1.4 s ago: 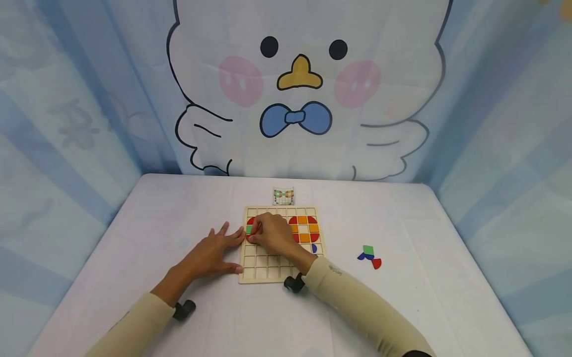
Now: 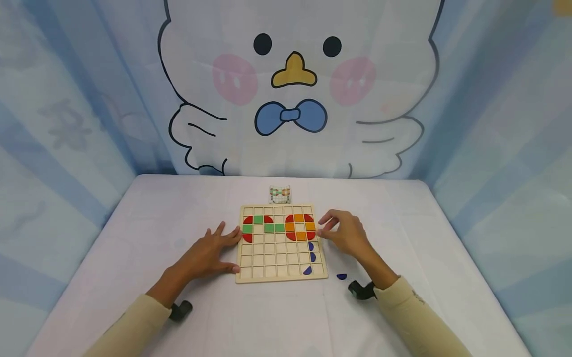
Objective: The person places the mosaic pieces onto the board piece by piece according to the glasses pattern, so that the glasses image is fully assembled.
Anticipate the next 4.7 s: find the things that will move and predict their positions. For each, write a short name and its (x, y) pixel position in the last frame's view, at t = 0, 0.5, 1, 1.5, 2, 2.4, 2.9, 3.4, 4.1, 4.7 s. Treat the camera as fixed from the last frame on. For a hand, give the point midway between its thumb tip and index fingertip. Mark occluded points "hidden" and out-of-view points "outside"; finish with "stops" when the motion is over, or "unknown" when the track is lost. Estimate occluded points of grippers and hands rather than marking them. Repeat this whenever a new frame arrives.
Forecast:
green square piece: (365, 248) (364, 248) (361, 245) (343, 239) (296, 235) (267, 238) (256, 237) stops
right hand: (320, 227) (363, 238) (361, 243) (345, 237) (299, 233) (270, 234) (261, 233) (261, 234) (293, 231) (356, 250)

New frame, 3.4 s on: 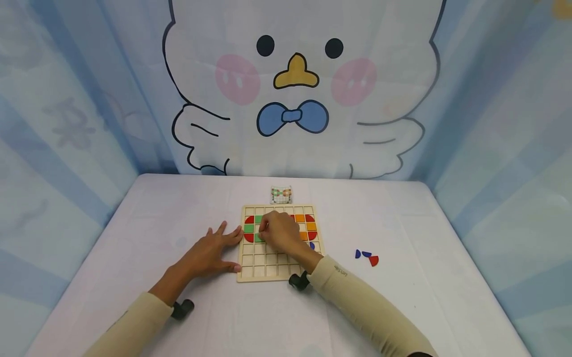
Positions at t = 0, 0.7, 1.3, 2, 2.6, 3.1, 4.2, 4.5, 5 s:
red quarter-circle piece: (374, 261) (374, 261) (374, 261) (374, 261) (368, 261) (332, 251) (269, 236) stops
right hand: (262, 233) (294, 231) (357, 250) (375, 264) (368, 261) (334, 250) (273, 233) stops

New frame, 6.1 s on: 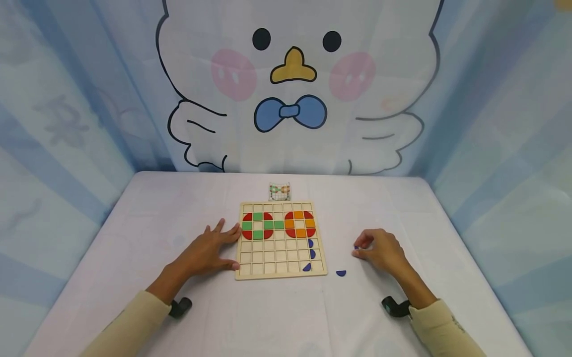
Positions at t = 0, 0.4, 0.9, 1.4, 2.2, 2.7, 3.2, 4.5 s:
blue semicircle piece: (357, 248) (340, 248) (306, 235) (284, 239) (250, 245) stops
blue semicircle piece: (362, 254) (362, 254) (362, 254) (362, 254) (362, 254) (362, 254) (362, 254) (337, 249)
right hand: (355, 249) (341, 245) (304, 236) (270, 236) (250, 243) (250, 243) (283, 236) (336, 248)

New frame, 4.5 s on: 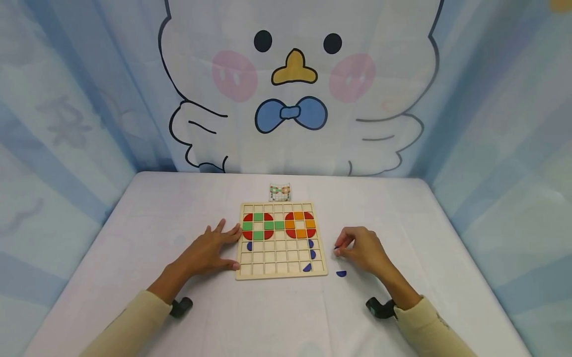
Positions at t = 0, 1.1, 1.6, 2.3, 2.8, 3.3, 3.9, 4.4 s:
blue semicircle piece: (337, 249) (249, 255) stops
blue semicircle piece: (341, 274) (341, 274) (341, 274) (341, 274) (341, 274) (342, 272) (306, 266) (261, 266)
right hand: (336, 248) (249, 251) (250, 255) (284, 248) (336, 263) (342, 275) (306, 266) (261, 264)

